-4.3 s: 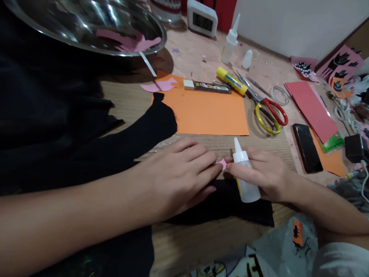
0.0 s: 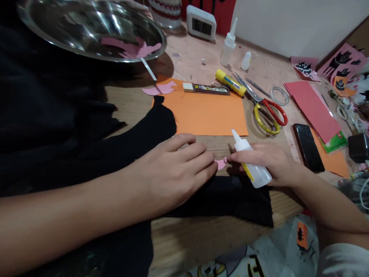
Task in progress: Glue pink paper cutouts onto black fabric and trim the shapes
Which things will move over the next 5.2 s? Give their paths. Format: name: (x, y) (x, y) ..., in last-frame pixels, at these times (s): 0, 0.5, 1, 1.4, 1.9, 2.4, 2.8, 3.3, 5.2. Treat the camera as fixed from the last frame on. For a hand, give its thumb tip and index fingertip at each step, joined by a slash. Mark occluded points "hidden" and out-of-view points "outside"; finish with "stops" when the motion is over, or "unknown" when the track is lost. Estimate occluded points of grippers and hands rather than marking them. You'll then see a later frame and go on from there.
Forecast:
clear glue bottle with yellow label: (253, 163) (249, 167) (249, 167) (248, 166) (250, 169) (246, 164) (239, 175) (240, 167) (287, 157)
left hand: (211, 168)/(216, 165) (208, 168)/(215, 164) (209, 168)/(213, 165) (210, 167)/(213, 165) (209, 168)/(213, 166) (210, 169)/(213, 165) (212, 171)/(213, 166) (211, 163)/(212, 165) (203, 176)/(222, 168)
right hand: (241, 170)/(226, 162) (239, 171)/(224, 166) (241, 171)/(225, 165) (239, 172)/(225, 165) (239, 176)/(223, 166) (241, 168)/(222, 161) (234, 174)/(216, 171) (239, 171)/(215, 167) (251, 184)/(251, 143)

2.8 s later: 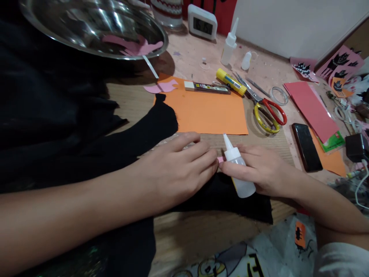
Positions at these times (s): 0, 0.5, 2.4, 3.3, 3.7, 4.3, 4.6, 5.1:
clear glue bottle with yellow label: (240, 172) (240, 165) (287, 154) (260, 146) (254, 145) (254, 127) (254, 107) (245, 121)
small pink paper cutout: (220, 160) (221, 164) (223, 160) (219, 161) (218, 161) (211, 162) stops
left hand: (213, 168)/(214, 164) (213, 161)/(213, 163) (204, 174)/(223, 166) (205, 175)/(222, 165) (204, 174)/(223, 165) (196, 181)/(219, 166) (191, 174)/(218, 165) (188, 174)/(215, 165)
right hand: (235, 171)/(217, 168) (240, 168)/(216, 164) (252, 180)/(252, 141) (249, 140)/(238, 145) (241, 147)/(230, 140) (238, 132)/(229, 118) (251, 120)/(247, 111) (236, 130)/(229, 132)

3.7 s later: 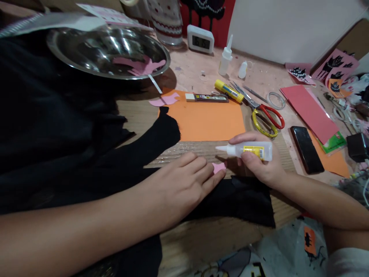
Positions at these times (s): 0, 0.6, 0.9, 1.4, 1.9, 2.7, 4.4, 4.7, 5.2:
clear glue bottle with yellow label: (251, 151) (251, 134) (250, 114) (244, 126) (243, 125) (242, 119) (257, 126) stops
small pink paper cutout: (219, 167) (212, 168) (212, 165) (211, 166) (209, 165) (209, 166) (214, 164) (214, 164) (220, 164)
left hand: (206, 180)/(224, 170) (198, 187)/(220, 172) (193, 181)/(219, 170) (190, 181)/(216, 170) (186, 179)/(215, 169) (186, 186)/(215, 171) (199, 182)/(216, 172) (201, 183)/(216, 173) (207, 184)/(220, 169)
right hand: (238, 154)/(228, 147) (234, 140)/(227, 126) (247, 127)/(243, 118) (235, 135)/(229, 138) (286, 127)/(277, 122) (240, 124)/(239, 106) (191, 76)/(199, 80) (206, 88)/(204, 83) (226, 176)/(214, 180)

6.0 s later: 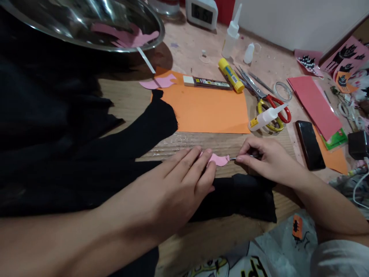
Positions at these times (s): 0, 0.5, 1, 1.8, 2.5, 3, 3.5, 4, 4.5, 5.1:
left hand: (207, 181)/(214, 159) (205, 183)/(214, 161) (213, 183)/(227, 163) (203, 180)/(213, 162) (214, 169)/(216, 163) (212, 161)/(216, 152) (216, 162)/(213, 163) (217, 163)/(212, 163) (216, 164)/(212, 165) (215, 163)/(216, 164)
right hand: (235, 157)/(241, 161) (235, 157)/(241, 161) (234, 157)/(237, 160) (243, 155)/(244, 158) (247, 157)/(232, 153) (231, 163)/(227, 155) (244, 169)/(238, 164) (242, 170)/(234, 164) (245, 167)/(237, 161) (328, 133)/(315, 125)

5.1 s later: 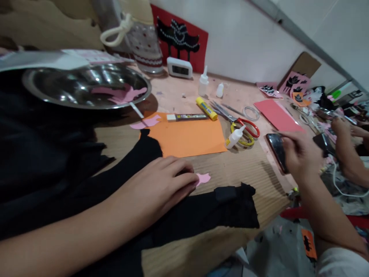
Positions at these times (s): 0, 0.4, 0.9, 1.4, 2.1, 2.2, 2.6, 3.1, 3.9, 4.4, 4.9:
clear glue bottle with yellow label: (234, 138) (234, 138) (234, 138) (234, 138) (234, 138) (234, 138) (233, 132) (207, 145) (207, 158) stops
left hand: (196, 181)/(199, 183) (195, 182)/(198, 182) (194, 181)/(198, 182) (193, 180)/(199, 181) (195, 180)/(198, 181) (192, 183)/(195, 183) (178, 227)/(197, 212) (180, 221)/(195, 205) (186, 223)/(199, 204) (187, 221)/(200, 204) (189, 221)/(202, 202)
right hand: (281, 140)/(272, 136) (248, 132)/(243, 130) (237, 116)/(232, 116) (235, 118)/(230, 116) (245, 139)/(240, 130) (242, 143)/(238, 130) (227, 141)/(228, 140) (212, 141)/(204, 136) (201, 145)/(204, 157) (197, 147)/(206, 155) (198, 147)/(206, 156)

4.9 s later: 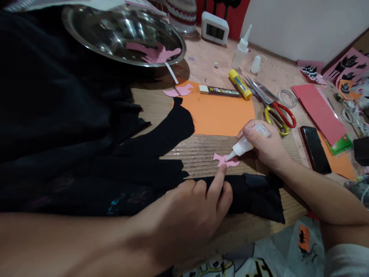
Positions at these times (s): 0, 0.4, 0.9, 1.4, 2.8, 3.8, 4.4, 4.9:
right hand: (239, 127)/(239, 138) (235, 134)/(241, 143) (235, 142)/(241, 147) (235, 139)/(242, 145) (231, 149)/(234, 155) (231, 146)/(236, 151) (232, 145)/(239, 151) (234, 142)/(242, 149)

